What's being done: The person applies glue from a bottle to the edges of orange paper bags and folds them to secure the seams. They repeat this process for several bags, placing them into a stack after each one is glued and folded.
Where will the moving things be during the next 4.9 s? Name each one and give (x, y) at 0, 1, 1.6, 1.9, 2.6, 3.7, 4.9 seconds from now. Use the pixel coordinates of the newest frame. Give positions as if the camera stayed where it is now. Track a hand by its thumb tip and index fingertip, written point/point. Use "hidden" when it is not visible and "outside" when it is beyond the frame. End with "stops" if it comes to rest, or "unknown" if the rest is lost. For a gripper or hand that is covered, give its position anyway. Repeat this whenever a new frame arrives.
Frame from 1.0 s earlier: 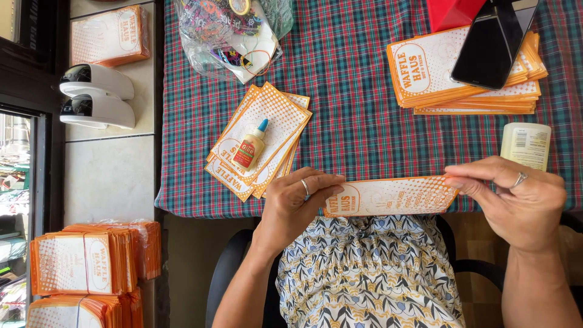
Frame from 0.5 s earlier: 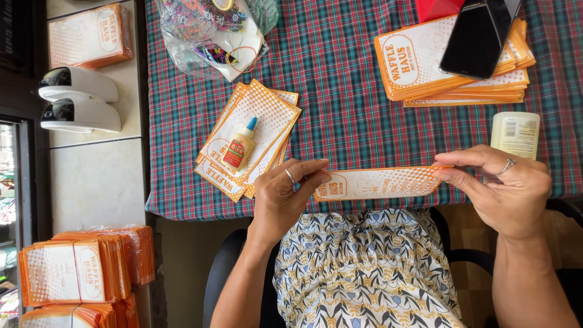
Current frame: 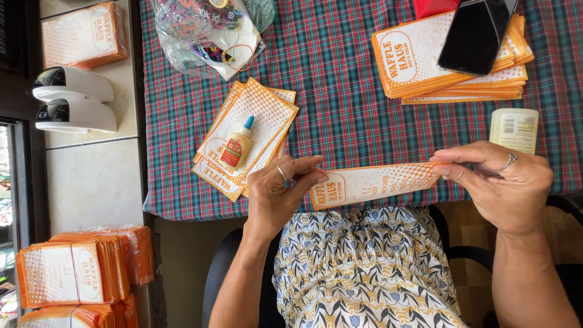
orange and white Waffle Haus paper bag: (375, 183) (360, 156) (361, 156) (357, 157) (360, 157) (246, 132) (254, 134)
small glue bottle with blue cap: (237, 147) (237, 147) (237, 147) (237, 147) (237, 147) (221, 139) (241, 142)
orange and white Waffle Haus paper bag: (432, 51) (432, 51) (432, 51) (432, 51) (432, 51) (432, 51) (399, 101)
left hand: (322, 175)/(319, 159) (357, 200)/(365, 183) (402, 203)/(401, 186) (383, 163)/(384, 134) (305, 152)/(304, 127) (230, 150)/(203, 134) (295, 141)/(286, 127)
right hand: (433, 166)/(444, 152) (400, 191)/(397, 187) (427, 126)/(422, 109) (396, 163)/(397, 135) (396, 166)/(400, 135) (276, 161)/(262, 151) (388, 123)/(380, 125)

